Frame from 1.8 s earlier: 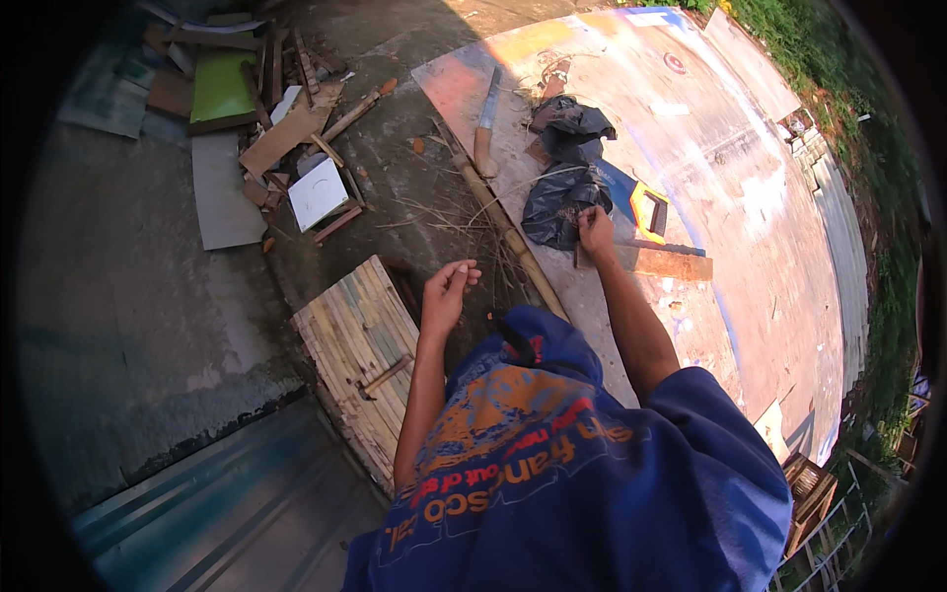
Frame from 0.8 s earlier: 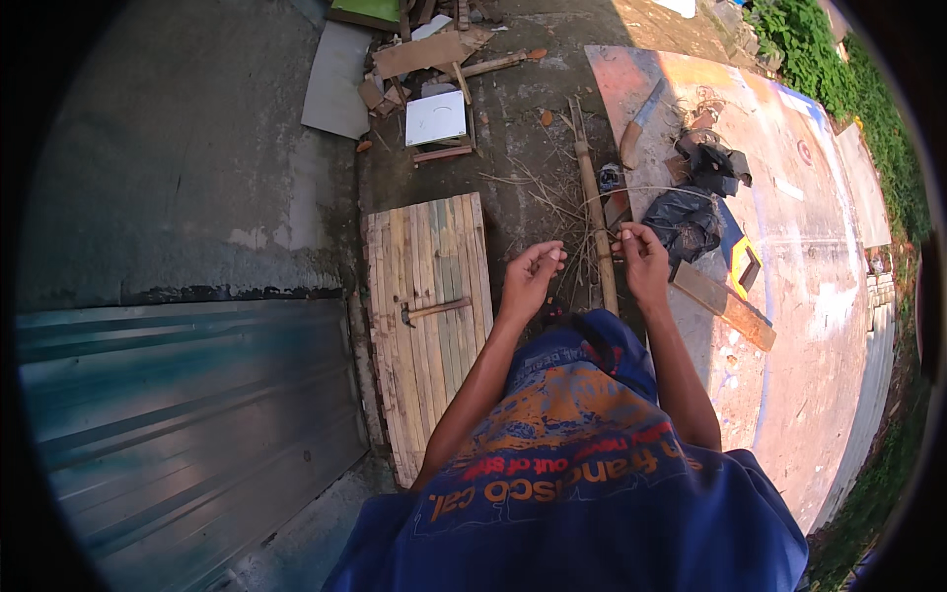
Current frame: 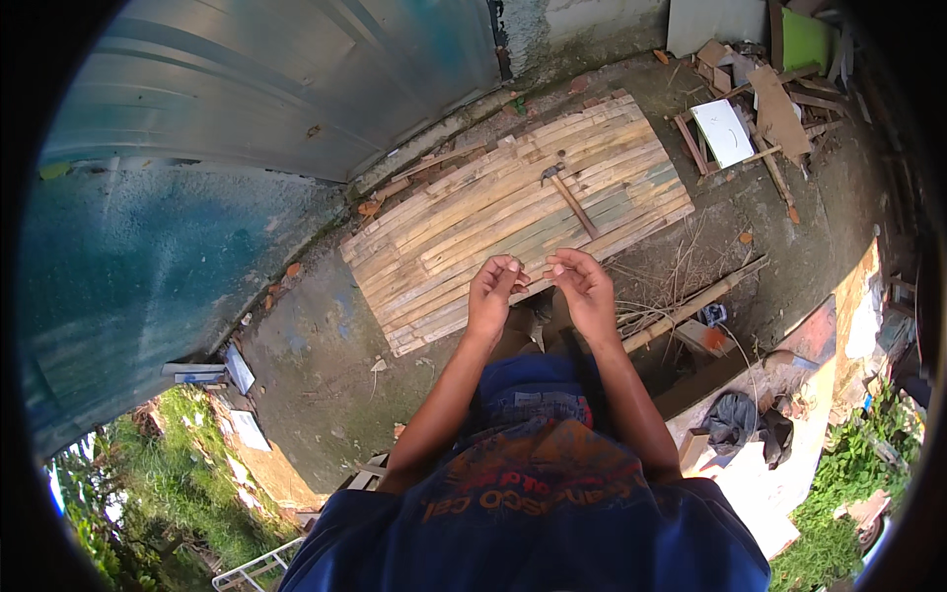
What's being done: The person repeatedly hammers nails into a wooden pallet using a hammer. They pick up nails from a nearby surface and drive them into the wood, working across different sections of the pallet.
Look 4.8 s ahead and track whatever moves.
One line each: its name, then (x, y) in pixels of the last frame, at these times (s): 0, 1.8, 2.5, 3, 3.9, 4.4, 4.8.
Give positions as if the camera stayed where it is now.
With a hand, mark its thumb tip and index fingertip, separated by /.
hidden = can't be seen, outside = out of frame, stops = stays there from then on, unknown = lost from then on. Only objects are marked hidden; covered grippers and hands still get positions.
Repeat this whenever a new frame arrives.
claw hammer with wooden handle: (570, 200) (429, 194) (421, 174) (414, 173) (411, 172) (410, 172) (409, 214)
small metal nail: (546, 268) (400, 261) (387, 194) (384, 194) (397, 211) stops
left hand: (515, 263)/(518, 263) (402, 255)/(403, 256) (389, 192)/(387, 194) (386, 193)/(385, 194) (398, 213)/(395, 211) stops
right hand: (556, 271)/(558, 256) (432, 206)/(436, 208) (417, 184)/(421, 186) (413, 185)/(418, 188) (409, 185)/(417, 187) (408, 185)/(416, 186) (418, 229)/(426, 227)

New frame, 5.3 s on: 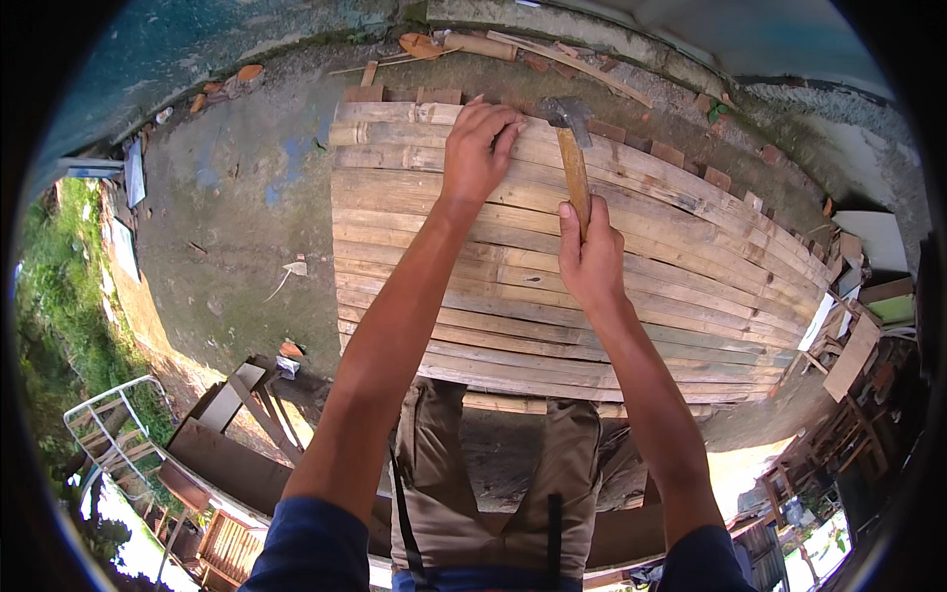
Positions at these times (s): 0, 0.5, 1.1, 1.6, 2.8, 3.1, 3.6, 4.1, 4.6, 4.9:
claw hammer with wooden handle: (574, 166) (563, 165) (591, 169) (566, 177) (608, 203) (608, 217) (591, 191) (572, 192) (555, 187) (571, 173)
left hand: (520, 124)/(518, 115) (519, 124)/(517, 113) (491, 108)/(498, 89) (492, 72)/(479, 96) stops
right hand: (561, 208)/(570, 211) (559, 210)/(570, 213) (578, 209)/(585, 224) (572, 215)/(582, 225) (594, 225)/(599, 220) (596, 232)/(598, 227) (589, 226)/(601, 220) (575, 230)/(591, 226) (574, 243)/(594, 231) (578, 218)/(594, 215)

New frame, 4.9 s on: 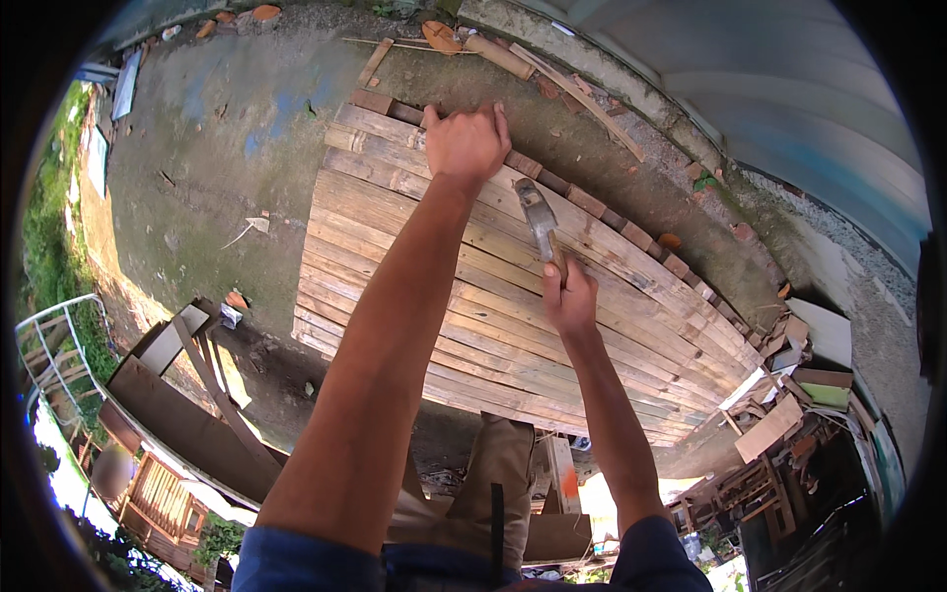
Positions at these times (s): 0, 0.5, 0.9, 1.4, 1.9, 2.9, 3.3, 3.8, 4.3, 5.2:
claw hammer with wooden handle: (543, 229) (534, 229) (533, 270) (555, 270) (553, 257) (583, 197) (552, 262) (545, 252) (556, 208) (562, 215)
left hand: (497, 111)/(485, 127) (497, 111)/(486, 127) (500, 111)/(486, 126) (500, 112)/(487, 129) (499, 110)/(487, 127) (446, 143)/(408, 110) unknown
right hand: (537, 275)/(552, 271) (537, 279)/(553, 269) (527, 288)/(547, 281) (539, 278)/(551, 270) (540, 268)/(553, 268) (588, 245)/(612, 231) (575, 271)/(596, 237) (570, 279)/(592, 249) (579, 253)/(599, 227) (589, 235)/(607, 220)

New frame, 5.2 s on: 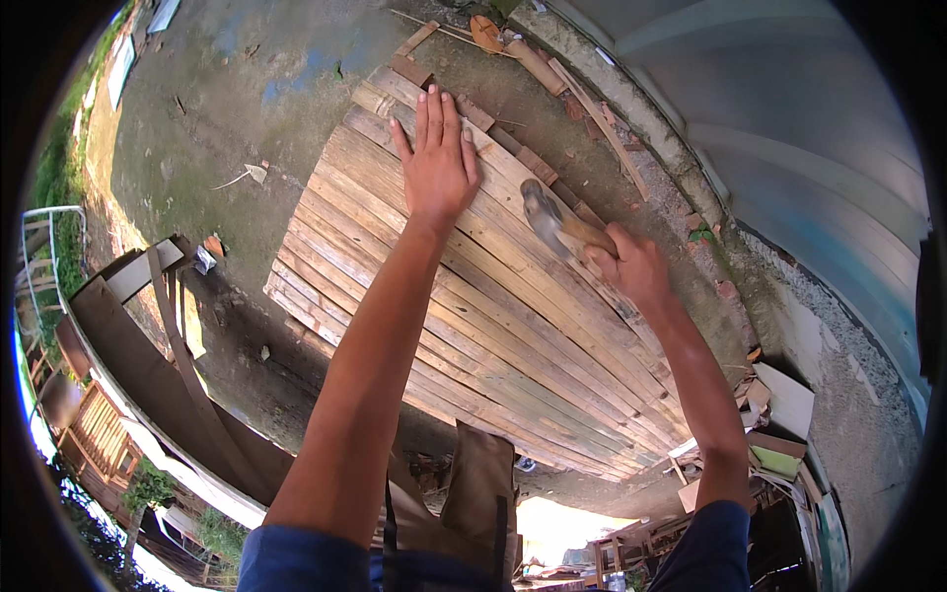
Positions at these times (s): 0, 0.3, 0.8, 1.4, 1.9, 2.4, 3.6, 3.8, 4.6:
claw hammer with wooden handle: (565, 228) (564, 206) (569, 196) (580, 209) (638, 339) (513, 230) (534, 253) (574, 300) (505, 307)
left hand: (465, 131)/(445, 91) (465, 135)/(446, 93) (465, 133)/(447, 90) (466, 132)/(449, 93) (446, 161)/(449, 116) (450, 163)/(450, 118) (455, 165)/(457, 119) (452, 163)/(457, 120) (348, 212)/(370, 190)
right hand: (589, 253)/(608, 244) (580, 252)/(603, 245) (584, 241)/(598, 237) (568, 268)/(568, 266) (553, 291)/(537, 274) (506, 266)/(486, 295) (522, 278)/(493, 298) (522, 284)/(487, 293) (467, 316)/(474, 325)

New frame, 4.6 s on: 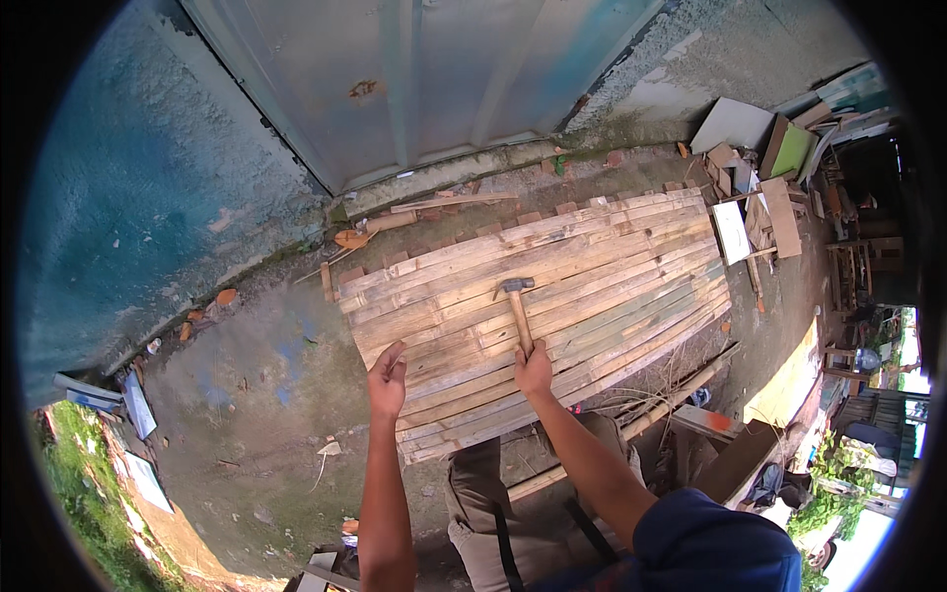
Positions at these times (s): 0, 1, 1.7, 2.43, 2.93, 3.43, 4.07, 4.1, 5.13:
claw hammer with wooden handle: (519, 314) (535, 330) stops
left hand: (400, 360)/(398, 343) (757, 420)/(751, 424) (739, 489)/(748, 480) (736, 472)/(740, 465) (737, 470)/(734, 461) (756, 466)/(748, 466) (737, 482)/(739, 479) (737, 482)/(739, 478) (791, 445)/(785, 447)
right hand: (517, 347)/(528, 348) (741, 494)/(735, 490) (727, 496)/(732, 495) (739, 484)/(744, 483) (742, 482)/(747, 475) (750, 487)/(750, 487) (738, 483)/(740, 483) (738, 483)/(739, 483) (750, 484)/(748, 485)

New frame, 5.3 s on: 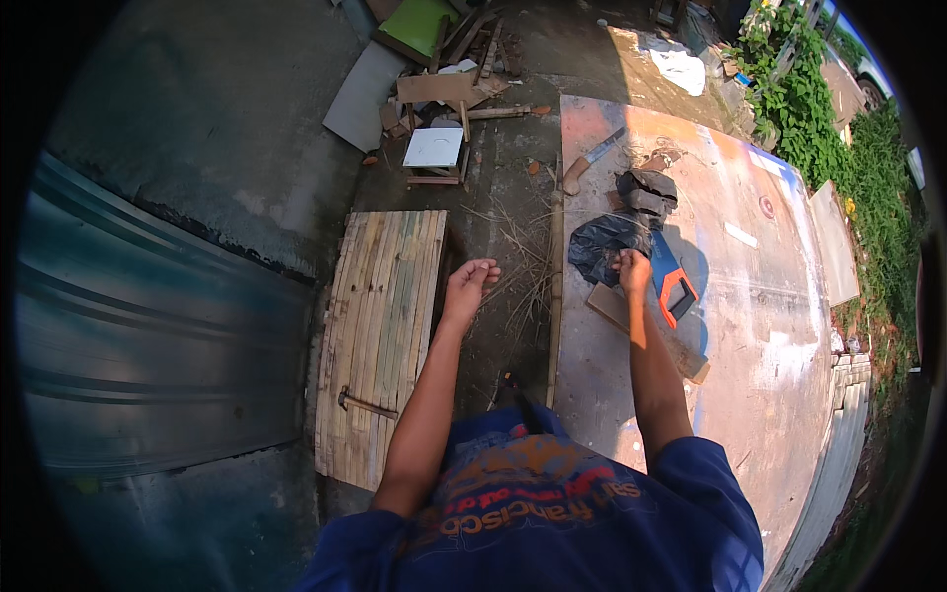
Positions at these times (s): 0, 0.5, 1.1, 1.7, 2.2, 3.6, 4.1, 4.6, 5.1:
claw hammer with wooden handle: (365, 406) (365, 406) (365, 406) (365, 406) (365, 396) (317, 438) (316, 440) (312, 436) (323, 440)
small metal nail: (617, 260) (534, 292) (409, 443) (375, 481) (349, 459) (323, 438) (324, 437) hidden hidden
left hand: (484, 262)/(494, 262) (486, 307)/(492, 303) (405, 449)/(406, 440) (373, 478)/(374, 478) (348, 456)/(347, 455) (324, 439)/(322, 439) (325, 439)/(323, 439) (330, 450)/(319, 457) (336, 451)/(326, 460)
right hand: (622, 249)/(619, 252) (539, 291)/(538, 283) (408, 439)/(400, 425) (377, 460)/(372, 447) (371, 403)/(373, 387) (326, 438)/(329, 433) (325, 440)/(326, 435) (318, 440)/(317, 432) (331, 440)/(334, 436)

